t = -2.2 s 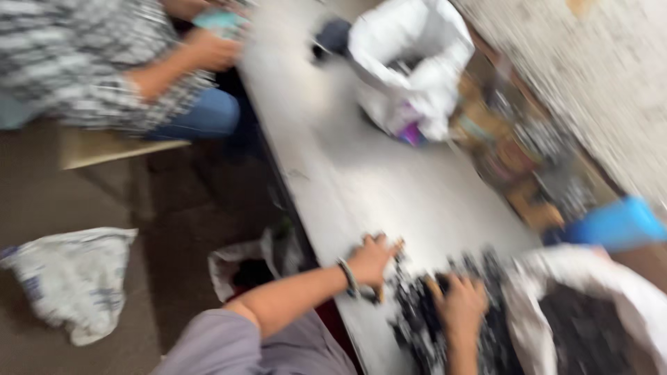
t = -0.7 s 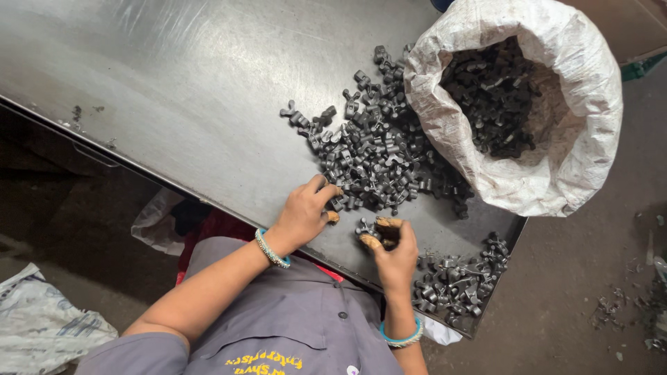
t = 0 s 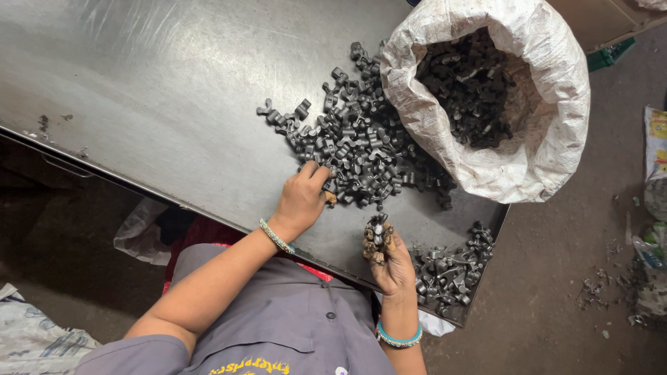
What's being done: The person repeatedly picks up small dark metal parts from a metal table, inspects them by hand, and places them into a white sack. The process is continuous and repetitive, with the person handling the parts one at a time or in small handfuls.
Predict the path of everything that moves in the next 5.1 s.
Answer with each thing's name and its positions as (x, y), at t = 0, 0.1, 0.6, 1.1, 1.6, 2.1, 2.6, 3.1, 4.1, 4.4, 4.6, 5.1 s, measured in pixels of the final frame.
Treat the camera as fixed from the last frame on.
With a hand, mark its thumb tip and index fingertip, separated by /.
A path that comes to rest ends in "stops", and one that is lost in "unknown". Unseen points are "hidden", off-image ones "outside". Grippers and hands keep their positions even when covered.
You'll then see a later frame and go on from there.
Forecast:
handful of dark metal parts: (377, 231) (378, 233) (317, 209) (319, 212) (325, 219) (303, 206) (321, 220) (322, 225) (323, 234) (329, 233) (336, 232) (305, 203)
left hand: (323, 189)/(329, 176) (320, 190)/(330, 173) (313, 181)/(330, 193) (315, 185)/(329, 195) (319, 188)/(339, 200) (303, 172)/(318, 182) (324, 193)/(341, 201) (327, 200)/(335, 207) (338, 212)/(350, 206) (345, 210)/(356, 207) (344, 206)/(359, 216) (305, 169)/(326, 178)
right hand: (389, 233)/(380, 225) (388, 232)/(380, 224) (362, 200)/(376, 180) (368, 222)/(393, 205) (354, 212)/(370, 195) (355, 199)/(375, 186) (383, 228)/(390, 210) (357, 213)/(371, 196) (388, 240)/(408, 228) (397, 240)/(405, 227) (386, 228)/(384, 216) (360, 222)/(370, 207)

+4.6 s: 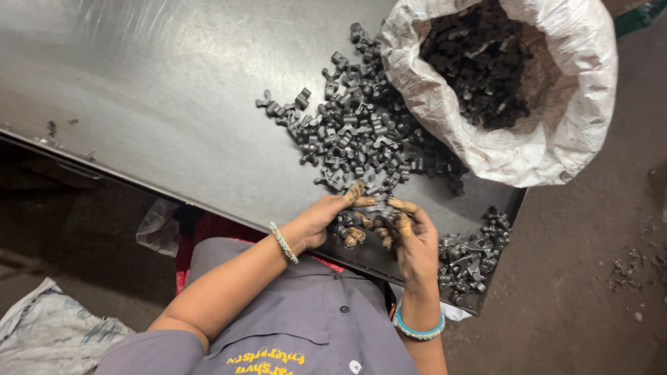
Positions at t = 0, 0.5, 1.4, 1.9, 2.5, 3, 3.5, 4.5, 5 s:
handful of dark metal parts: (349, 222) (317, 194) (358, 224) (452, 100) hidden hidden hidden hidden hidden
handful of dark metal parts: hidden hidden hidden hidden (340, 190) (344, 192) (304, 185) (357, 213) (323, 195)
left hand: (356, 195)/(372, 204) (314, 159)/(337, 167) (360, 196)/(367, 203) (445, 61)/(458, 66) (353, 179)/(360, 171) (359, 189)/(365, 183) (327, 175)/(325, 179) (346, 190)/(362, 200) (325, 171)/(335, 174)
right hand: (401, 216)/(398, 203) (374, 210)/(383, 195) (384, 222)/(382, 208) (382, 203)/(383, 183) (386, 218)/(394, 193) (395, 217)/(409, 198) (342, 207)/(363, 183) (390, 213)/(388, 203) (375, 210)/(393, 199)

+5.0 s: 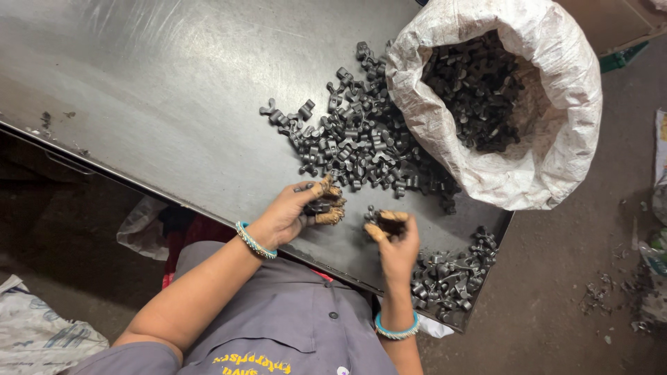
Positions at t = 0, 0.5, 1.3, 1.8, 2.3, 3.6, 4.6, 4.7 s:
handful of dark metal parts: (318, 206) (350, 233) (343, 230) (345, 235) (344, 238) hidden hidden hidden
small dark metal part: hidden hidden (404, 228) (390, 231) (389, 235) (504, 256) hidden hidden
left hand: (321, 182)/(331, 186) (353, 202)/(370, 218) (349, 203)/(366, 210) (353, 211)/(360, 213) (353, 213)/(363, 217) (253, 153)/(243, 72) (326, 211)/(302, 152) (323, 204)/(307, 147)
right hand: (368, 224)/(387, 214) (388, 206)/(402, 201) (406, 239)/(419, 226) (398, 244)/(409, 230) (396, 247)/(405, 233) (523, 238)/(522, 239) (393, 227)/(408, 215) (386, 223)/(411, 206)

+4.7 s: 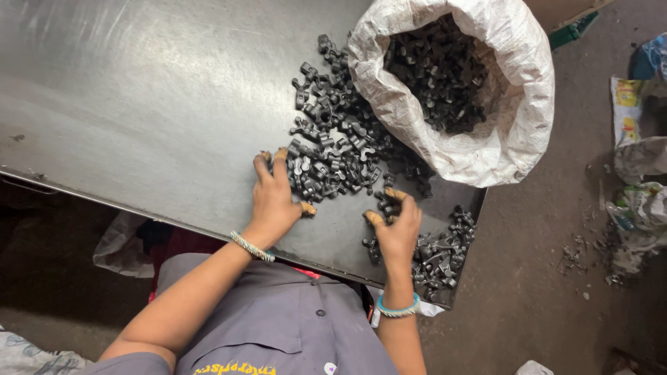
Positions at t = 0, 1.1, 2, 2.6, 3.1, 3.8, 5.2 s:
handful of dark metal parts: hidden (321, 223) (311, 219) (288, 202) (294, 193) (319, 220) (322, 237)
left hand: (306, 203)/(282, 147) (322, 192)/(338, 206) (314, 189)/(331, 201) (297, 180)/(307, 179) (315, 183)/(307, 165) (328, 206)/(334, 201) (327, 212)/(345, 212)
right hand: (369, 215)/(392, 195) (381, 196)/(388, 172) (370, 210)/(372, 199) (342, 181)/(351, 163) (343, 176)/(357, 155) (382, 219)/(390, 209) (369, 235)/(377, 219)

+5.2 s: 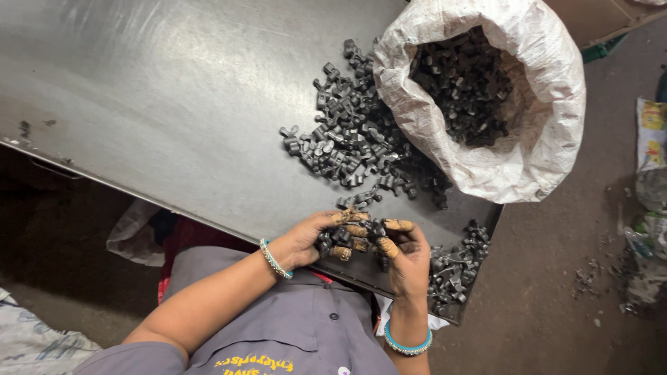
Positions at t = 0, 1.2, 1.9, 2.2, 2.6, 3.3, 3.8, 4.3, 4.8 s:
handful of dark metal parts: (336, 240) (350, 174) hidden hidden hidden hidden hidden hidden hidden
handful of dark metal parts: hidden hidden hidden hidden (371, 203) (363, 216) (324, 207) (337, 211) (331, 213)
left hand: (342, 215)/(360, 217) (356, 139)/(370, 149) (435, 103)/(441, 93) (353, 196)/(358, 176) (352, 216)/(355, 190) (348, 208)/(355, 203) (332, 194)/(337, 193) (340, 189)/(349, 195) (334, 183)/(350, 198)
right hand: (383, 242)/(393, 226) (548, 247)/(558, 249) (463, 230)/(477, 224) (383, 193)/(382, 171) (397, 209)/(413, 199) (374, 227)/(380, 217) (371, 212)/(379, 194) (403, 227)/(407, 207) (371, 217)/(373, 200)

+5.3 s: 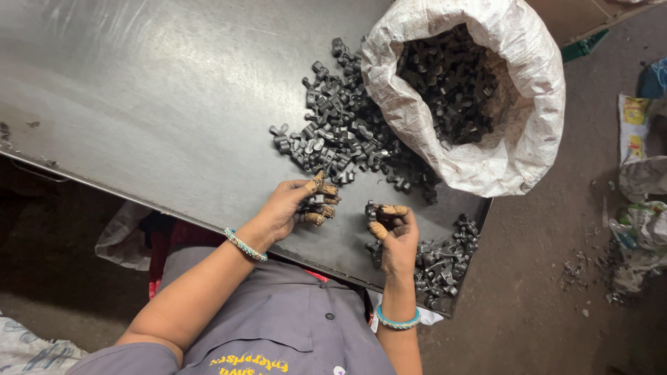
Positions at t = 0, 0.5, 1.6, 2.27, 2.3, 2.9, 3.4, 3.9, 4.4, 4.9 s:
handful of dark metal parts: (313, 203) (320, 213) (298, 204) (317, 217) (315, 216) (300, 205) (322, 219) (319, 222) (330, 221) (442, 73)
small dark metal part: hidden hidden hidden hidden hidden (370, 209) (369, 214) (367, 216) (405, 226) (548, 239)
left hand: (316, 179)/(330, 190) (321, 185)/(338, 196) (314, 197)/(312, 177) (315, 186)/(338, 200) (314, 184)/(339, 199) (299, 173)/(317, 185) (327, 188)/(349, 204) (325, 191)/(347, 208) (338, 188)/(358, 210) (438, 38)/(447, 53)
right hand: (371, 222)/(387, 209) (354, 201)/(362, 190) (392, 231)/(386, 218) (356, 207)/(356, 188) (356, 204)/(356, 182) (364, 220)/(382, 208) (380, 223)/(384, 205) (378, 222)/(380, 209) (420, 228)/(424, 220) (567, 240)/(578, 246)

